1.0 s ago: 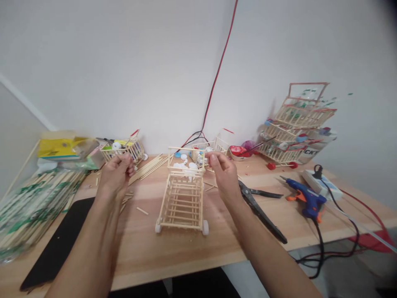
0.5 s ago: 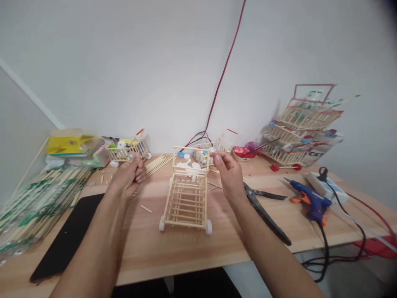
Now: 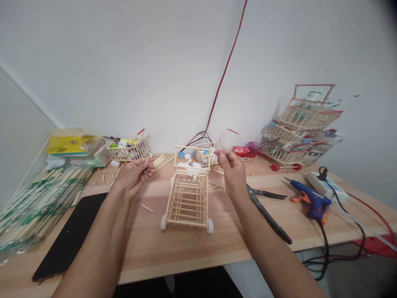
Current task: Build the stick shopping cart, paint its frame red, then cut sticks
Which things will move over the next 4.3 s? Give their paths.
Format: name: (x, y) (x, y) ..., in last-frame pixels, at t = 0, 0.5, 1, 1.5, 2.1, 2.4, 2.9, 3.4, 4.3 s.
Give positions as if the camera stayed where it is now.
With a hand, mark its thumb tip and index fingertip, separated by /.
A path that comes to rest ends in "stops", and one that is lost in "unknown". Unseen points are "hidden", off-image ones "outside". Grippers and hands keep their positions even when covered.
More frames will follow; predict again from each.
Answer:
unpainted stick shopping cart with white wheels: (189, 196) (189, 196) (189, 196) (189, 195) (189, 195) (189, 196) (190, 196) (190, 196) (179, 184)
left hand: (150, 160)/(153, 161) (147, 152)/(142, 165) (156, 155)/(157, 152) (172, 159)/(174, 159) (175, 161)/(177, 164) (175, 161)/(178, 164) (167, 160)/(171, 156) (168, 184)/(175, 169) (165, 179)/(174, 170)
right hand: (220, 152)/(215, 154) (223, 151)/(216, 154) (226, 150)/(215, 154) (211, 157)/(206, 162) (210, 159)/(207, 165) (210, 159)/(208, 166) (224, 152)/(212, 153) (211, 186)/(213, 197) (193, 172)/(195, 181)

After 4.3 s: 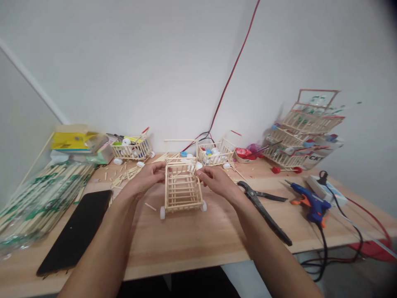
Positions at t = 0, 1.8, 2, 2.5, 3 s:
blue hot glue gun: (311, 203) (311, 203) (316, 200) (324, 195) (381, 188)
left hand: (170, 178)/(177, 170) (145, 155)/(140, 160) unknown
right hand: (197, 173)/(198, 181) (333, 211)/(329, 219) (315, 204)/(320, 213) (317, 200)/(316, 211) (360, 192)/(330, 193)

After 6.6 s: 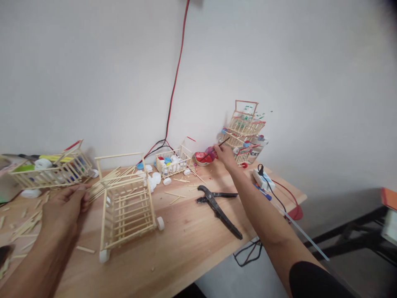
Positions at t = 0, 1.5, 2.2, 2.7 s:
thin dark paintbrush: (220, 145) (221, 150) (227, 152) (227, 153)
right hand: (215, 146)/(212, 150) (219, 150)/(214, 152) (226, 153)/(221, 155) (224, 154)/(219, 155)

